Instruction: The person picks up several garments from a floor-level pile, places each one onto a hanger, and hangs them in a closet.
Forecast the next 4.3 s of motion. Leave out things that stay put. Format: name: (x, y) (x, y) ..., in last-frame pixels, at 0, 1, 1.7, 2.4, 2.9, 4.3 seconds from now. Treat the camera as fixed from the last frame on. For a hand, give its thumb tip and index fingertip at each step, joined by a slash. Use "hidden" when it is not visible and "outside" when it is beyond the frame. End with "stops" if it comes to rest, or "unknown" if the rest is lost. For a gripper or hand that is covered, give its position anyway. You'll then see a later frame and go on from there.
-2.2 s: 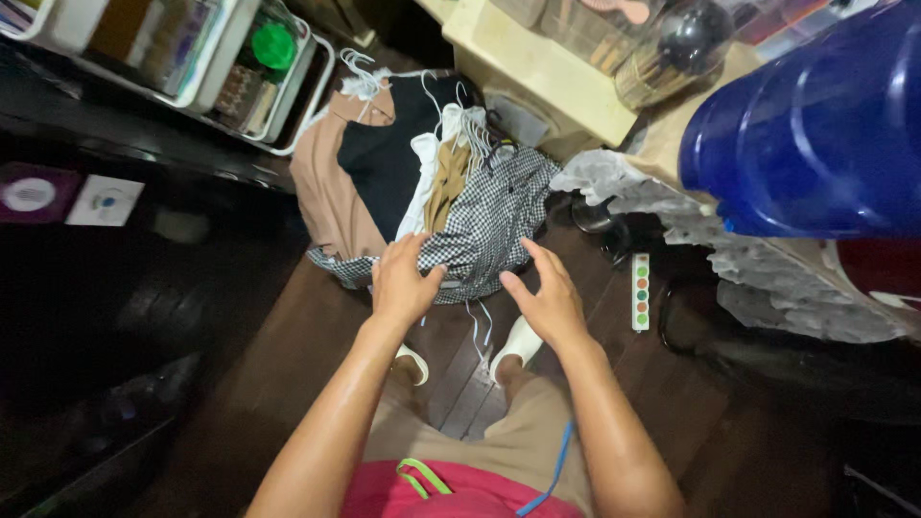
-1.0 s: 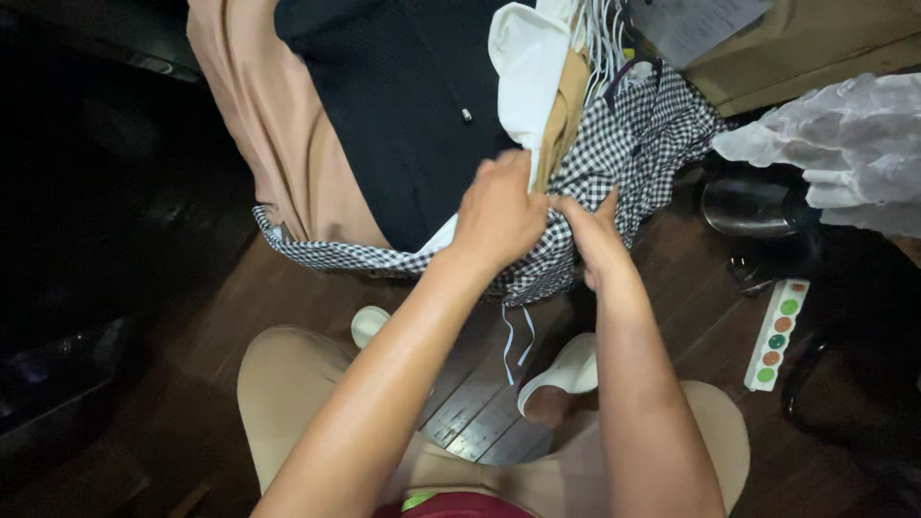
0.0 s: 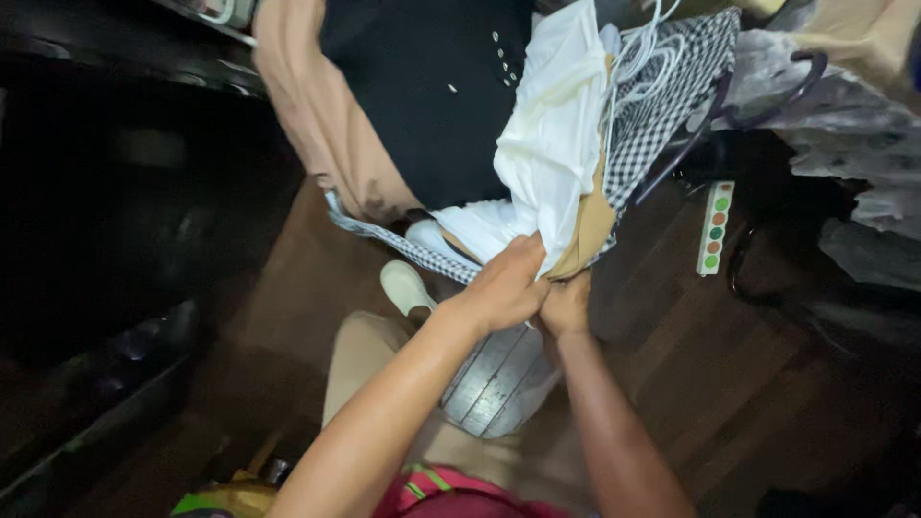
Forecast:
black-and-white gingham garment on purple hanger: (669, 115) (528, 143) (317, 65) (367, 83) (366, 79) (342, 127)
bunch of white, tan and pale blue clothes on hangers: (564, 158) (384, 84) (178, 147) hidden hidden (242, 126)
left hand: (539, 281)/(564, 231) (312, 328)/(350, 234) (209, 169)/(220, 152) (242, 189)/(238, 172) (221, 139)/(211, 125) (303, 322)/(298, 314)
right hand: (528, 264)/(547, 234) (361, 287)/(399, 228) (270, 249)/(270, 187) (291, 280)/(292, 219) (268, 251)/(264, 193) (335, 222)/(377, 171)

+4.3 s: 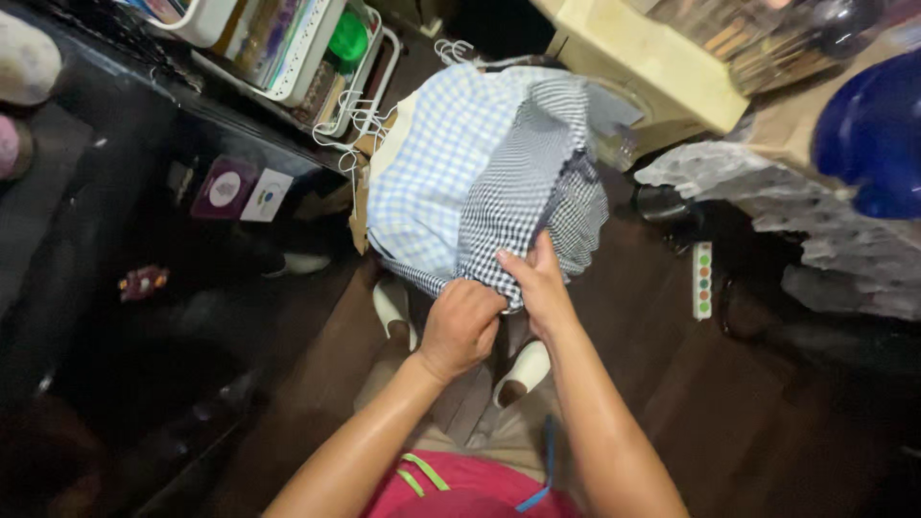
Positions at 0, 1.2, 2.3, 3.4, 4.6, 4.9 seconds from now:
black-and-white gingham garment on purple hanger: (530, 194) (650, 450) outside outside outside outside
left hand: (494, 315)/(500, 306) (473, 498)/(494, 483) outside outside/(807, 503) outside outside
right hand: (501, 253)/(515, 224) (520, 407)/(514, 404) (663, 478)/(663, 464) outside outside outside

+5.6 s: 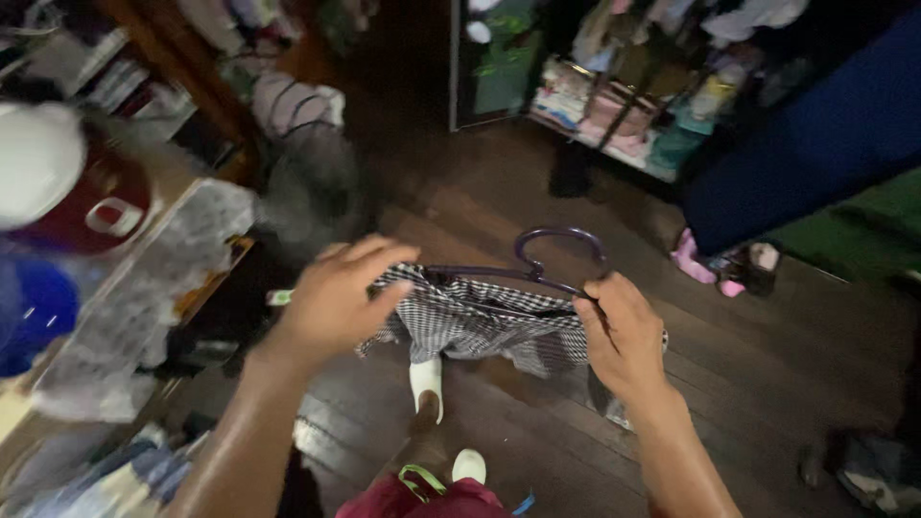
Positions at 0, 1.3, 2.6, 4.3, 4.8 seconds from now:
black-and-white gingham garment on purple hanger: (497, 319) (752, 120) outside outside outside
left hand: (406, 286)/(411, 255) (688, 68)/(685, 60) outside unknown
right hand: (577, 301)/(589, 290) (844, 104)/(858, 93) (818, 63)/(855, 23) outside outside

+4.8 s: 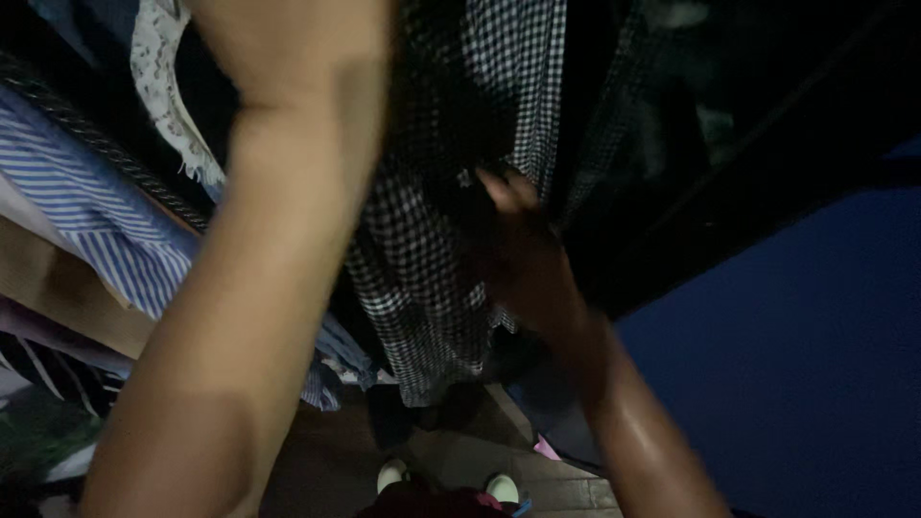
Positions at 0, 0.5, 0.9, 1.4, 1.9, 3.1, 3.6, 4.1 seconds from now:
black-and-white gingham garment on purple hanger: (446, 201) (394, 214) (338, 205) (421, 156) (489, 139) hidden hidden hidden
left hand: (445, 57)/outside (316, 111)/(322, 34) (235, 169)/(201, 73) (441, 294)/(439, 261) (334, 335)/(320, 295) outside outside outside
right hand: (470, 242)/(471, 190) (427, 242)/(433, 194) (401, 268)/(404, 221) (421, 316)/(434, 235) (441, 310)/(449, 249) outside outside outside

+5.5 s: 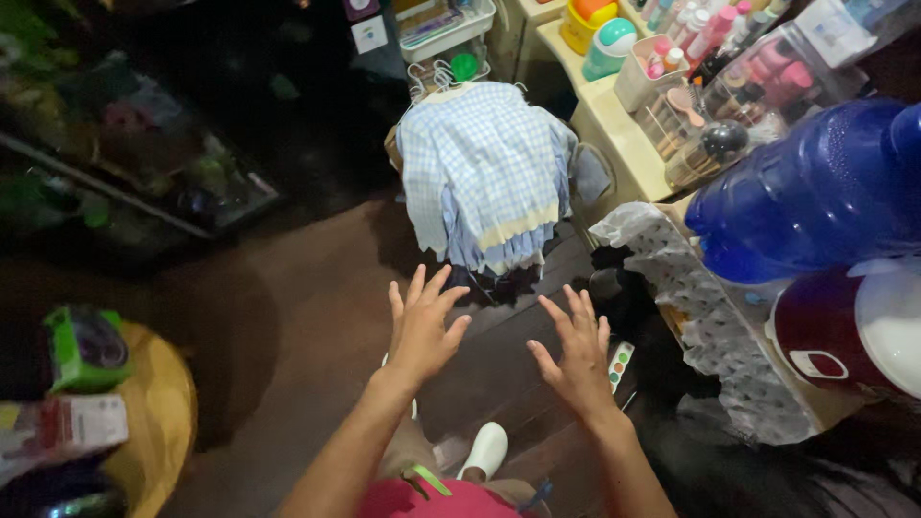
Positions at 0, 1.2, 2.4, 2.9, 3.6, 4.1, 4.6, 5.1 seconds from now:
light blue checked cardigan with cream trim on white hanger: (479, 165) (479, 165) (483, 169) (491, 158) (556, 169) (550, 122) (464, 144) (505, 227)
left hand: (466, 323)/(464, 293) (445, 152)/(445, 131) (417, 150)/(411, 140) (430, 143)/(433, 138) (526, 105)/(531, 81) (512, 31)/(517, 26) (421, 43)/(417, 23) (449, 103)/(450, 91)
right hand: (530, 345)/(544, 297) (492, 178)/(503, 137) (470, 121)/(475, 91) (463, 125)/(482, 110) (578, 138)/(578, 127) (623, 93)/(638, 81) (534, 107)/(539, 108) (586, 248)/(615, 240)

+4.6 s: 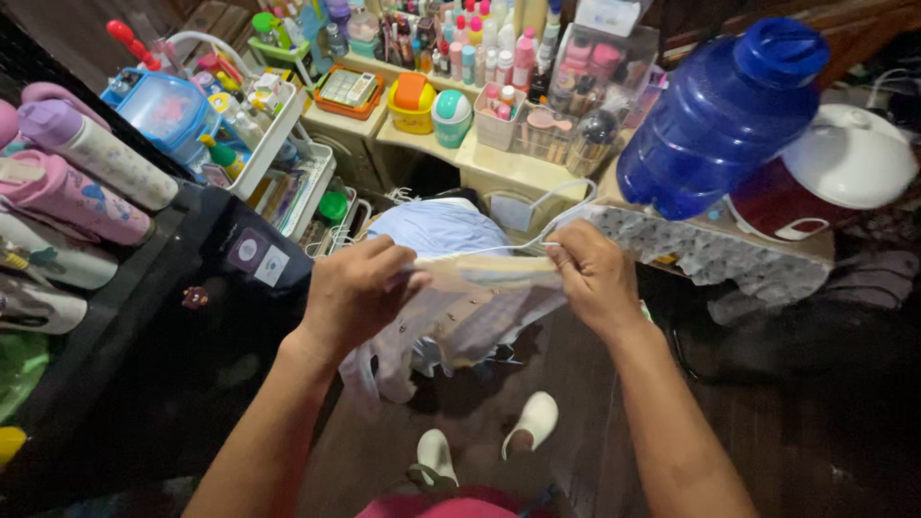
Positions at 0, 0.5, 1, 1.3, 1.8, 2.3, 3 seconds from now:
light blue checked cardigan with cream trim on white hanger: (468, 299) (599, 361) outside outside outside outside outside
left hand: (425, 279)/(407, 266) (520, 319)/(514, 310) (789, 433)/(777, 424) (892, 469)/(868, 458) outside/(910, 438) (805, 405)/(831, 394) outside
right hand: (550, 248)/(551, 245) (702, 326)/(719, 303) (834, 475)/(854, 468) (833, 481)/(843, 453) outside outside outside

